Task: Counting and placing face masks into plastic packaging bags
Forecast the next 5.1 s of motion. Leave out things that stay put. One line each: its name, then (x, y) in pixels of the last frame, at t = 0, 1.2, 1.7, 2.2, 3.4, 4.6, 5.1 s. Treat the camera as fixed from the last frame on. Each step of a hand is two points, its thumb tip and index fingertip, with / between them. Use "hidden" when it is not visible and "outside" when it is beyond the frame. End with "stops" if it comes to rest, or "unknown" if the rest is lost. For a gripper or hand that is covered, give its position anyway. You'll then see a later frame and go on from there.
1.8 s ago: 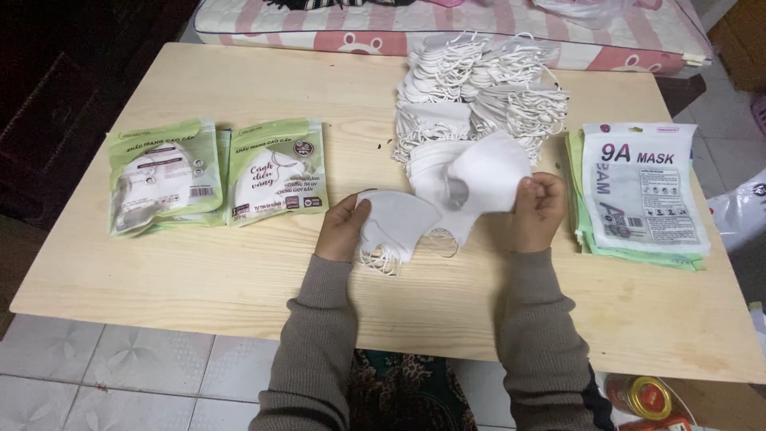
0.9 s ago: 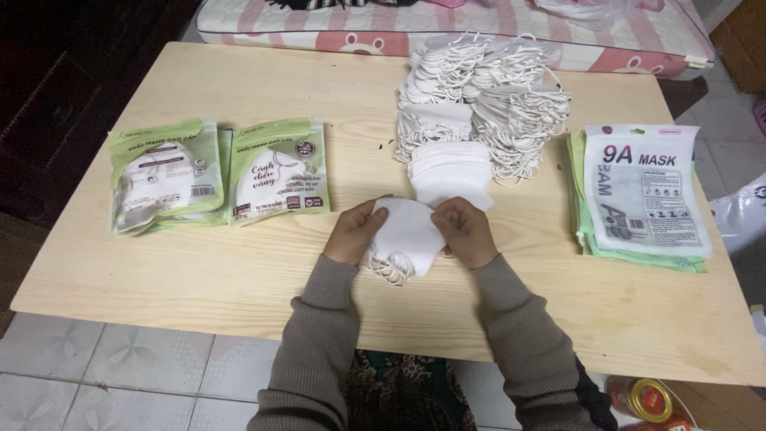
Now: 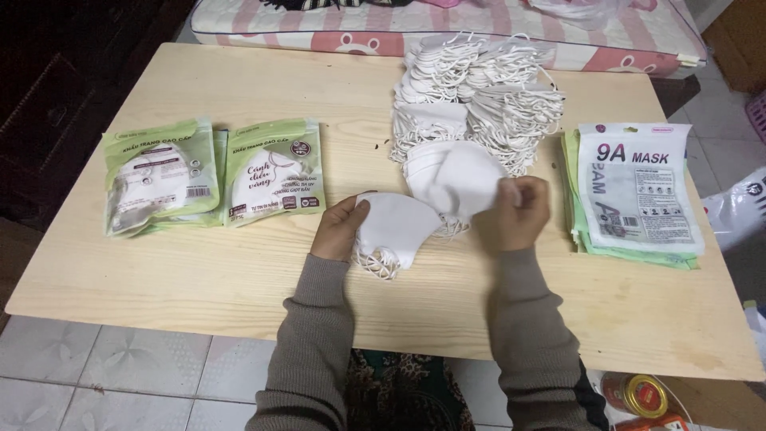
small stack of white face masks: (394, 231) (399, 240) (402, 239) (395, 239) (404, 241) stops
white folded face mask: (468, 177) (404, 231) hidden hidden hidden hidden hidden
white folded face mask: hidden (446, 179) (446, 179) (450, 190) (411, 231) hidden hidden
white folded face mask: hidden hidden hidden hidden (447, 182) (420, 228) (417, 230)
left hand: (367, 204)/(373, 196) (379, 209)/(385, 198) (376, 211)/(389, 200) (378, 218)/(389, 212) (386, 211)/(387, 211) stops
right hand: (503, 181)/(512, 186) (437, 204)/(441, 205) (455, 194)/(472, 166) (482, 175)/(487, 178) (458, 187)/(471, 165) (450, 209)/(454, 200) (442, 210)/(444, 203)

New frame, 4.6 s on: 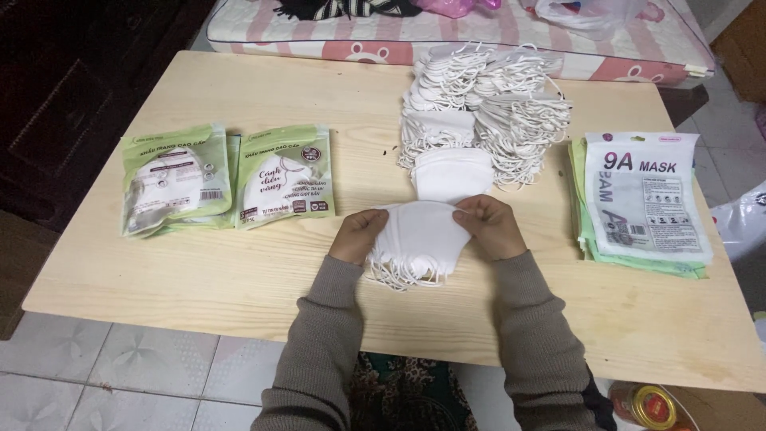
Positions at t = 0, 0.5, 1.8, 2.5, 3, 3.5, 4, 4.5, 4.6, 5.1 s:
white folded face mask: hidden hidden (452, 183) (451, 182) (484, 171) (442, 212) (425, 217) (434, 217) (441, 219) (424, 229)
right hand: (455, 215)/(459, 206) (448, 216)/(449, 209) (465, 198)/(482, 168) (468, 191)/(477, 179) (519, 173)/(531, 169) (462, 202)/(469, 194) (452, 207)/(457, 201) (473, 200)/(476, 193) (468, 202)/(473, 193) (453, 211)/(456, 200)

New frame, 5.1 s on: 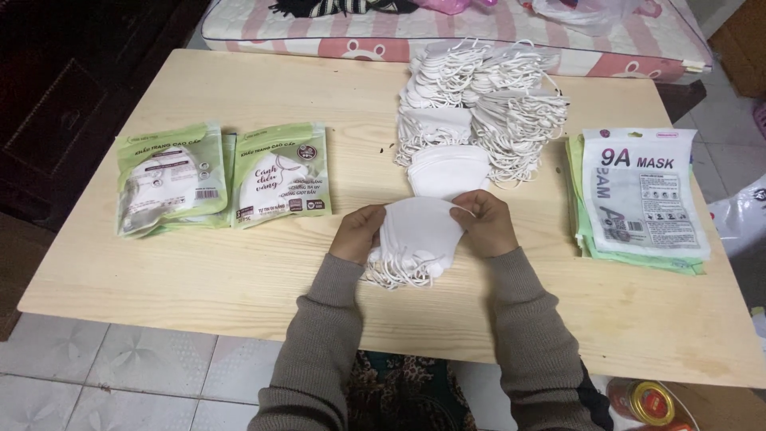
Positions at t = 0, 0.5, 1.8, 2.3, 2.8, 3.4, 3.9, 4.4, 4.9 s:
white folded face mask: (423, 229) (437, 218) (424, 235) hidden hidden hidden hidden hidden hidden
white folded face mask: hidden (450, 170) (451, 190) (425, 232) (423, 237) hidden hidden hidden hidden
white folded face mask: hidden hidden hidden (449, 178) (449, 178) (485, 171) (427, 228) (423, 232) hidden
left hand: (383, 214)/(391, 209) (387, 213)/(392, 208) (396, 226)/(407, 216) (397, 214)/(399, 212) (396, 221)/(397, 220) (392, 216)/(397, 218) (393, 211)/(396, 217) (395, 219)/(394, 217) (393, 224)/(398, 202)
right hand: (451, 211)/(454, 200) (474, 198)/(475, 191) (479, 178)/(481, 178) (453, 212)/(453, 208) (466, 191)/(486, 162) (524, 172)/(535, 171) (458, 208)/(462, 204) (466, 190)/(481, 171) (497, 172)/(503, 168)

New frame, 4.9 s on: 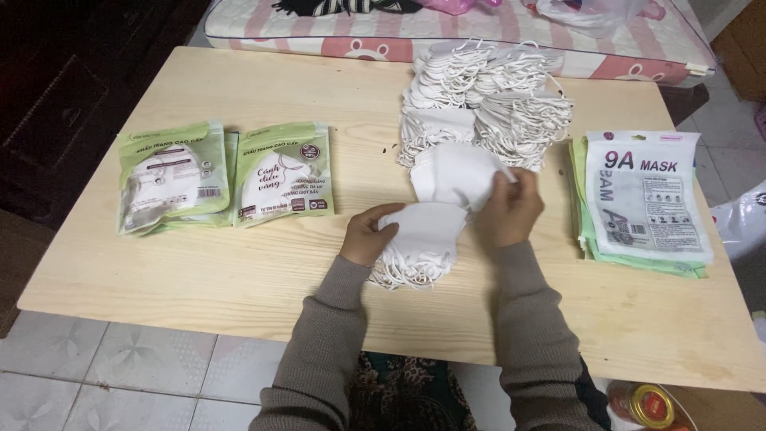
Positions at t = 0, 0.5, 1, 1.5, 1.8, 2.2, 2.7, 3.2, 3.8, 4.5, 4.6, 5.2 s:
white folded face mask: (467, 174) (428, 222) (428, 231) hidden hidden hidden hidden hidden hidden hidden hidden hidden
white folded face mask: hidden (451, 174) (451, 174) (488, 169) (441, 214) (426, 218) (424, 213) (419, 219) hidden hidden hidden hidden
white folded face mask: hidden hidden hidden hidden hidden hidden (453, 165) (447, 172) (502, 172) (434, 223) (432, 225) (460, 205)
left hand: (396, 223)/(401, 201) (397, 212)/(399, 216) (398, 220)/(399, 223) (401, 218)/(403, 217) (394, 209)/(396, 202) (389, 205)/(395, 200) (388, 204)/(393, 195) (389, 208)/(391, 196) (393, 213)/(395, 204) stops
right hand: (501, 172)/(507, 168) (457, 208)/(458, 205) (463, 188)/(483, 159) (518, 168)/(527, 165) (474, 192)/(483, 195) (449, 202)/(454, 197) (459, 181)/(463, 177) (464, 177)/(468, 172) (544, 169)/(562, 163) (464, 205)/(464, 190) (464, 206)/(465, 191) (490, 187)/(494, 182)

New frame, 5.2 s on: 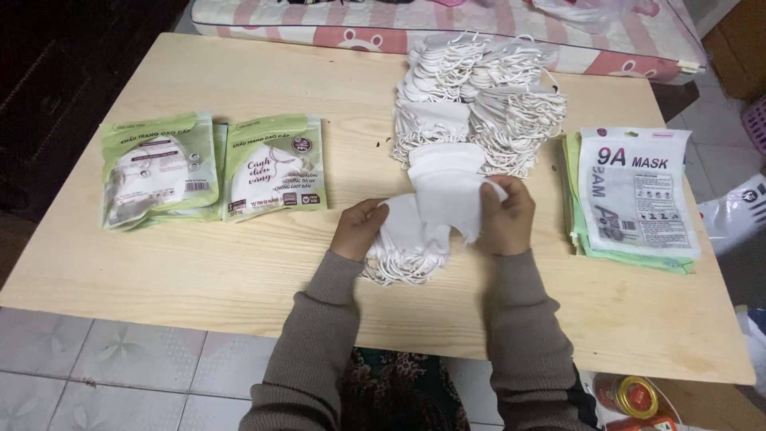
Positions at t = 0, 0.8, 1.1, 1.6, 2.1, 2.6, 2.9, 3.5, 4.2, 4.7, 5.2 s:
white folded face mask: (455, 202) (422, 225) hidden hidden hidden hidden hidden hidden hidden hidden hidden
white folded face mask: hidden (442, 172) (442, 172) (487, 159) (417, 219) (424, 223) hidden hidden hidden hidden hidden
white folded face mask: hidden hidden hidden hidden (448, 166) (439, 173) (471, 172) (469, 172) (465, 176) (464, 174) (480, 181)
left hand: (385, 206)/(391, 200) (394, 219)/(392, 195) (400, 215)/(409, 193) (394, 221)/(404, 210) (392, 211)/(395, 209) (407, 213)/(409, 213) (400, 212)/(405, 213) (395, 212)/(398, 211) (396, 211)/(399, 211) (397, 211)/(401, 210) (391, 209)/(398, 212)
right hand: (486, 184)/(490, 179) (457, 183)/(466, 159) (455, 188)/(473, 152) (525, 159)/(529, 160) (438, 194)/(443, 188) (457, 168)/(465, 157) (495, 167)/(501, 160) (501, 169)/(502, 162) (489, 179)/(495, 175) (475, 184)/(485, 172) (499, 177)/(510, 161)

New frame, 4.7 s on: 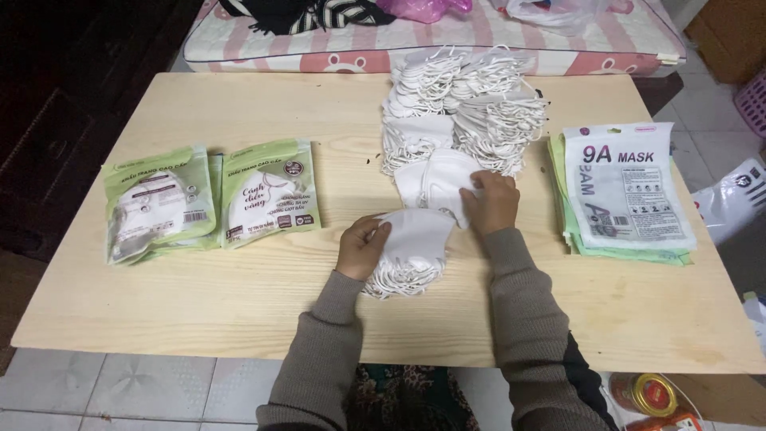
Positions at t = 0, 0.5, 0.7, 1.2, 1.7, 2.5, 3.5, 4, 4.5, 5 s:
white folded face mask: (452, 182) (465, 188) (420, 231) (414, 237) hidden hidden hidden hidden hidden hidden
white folded face mask: hidden hidden (457, 174) (457, 174) (455, 181) (414, 232) (421, 229) hidden hidden hidden
white folded face mask: hidden hidden hidden hidden hidden (454, 174) (477, 172) (420, 221) (420, 227) hidden
right hand: (464, 191)/(472, 179) (483, 182)/(493, 166) (431, 221)/(435, 198) (422, 226)/(422, 207) (468, 198)/(481, 184) (432, 214)/(433, 210) (509, 168)/(514, 170) (444, 198)/(448, 193) (480, 186)/(491, 177) (465, 186)/(474, 182)

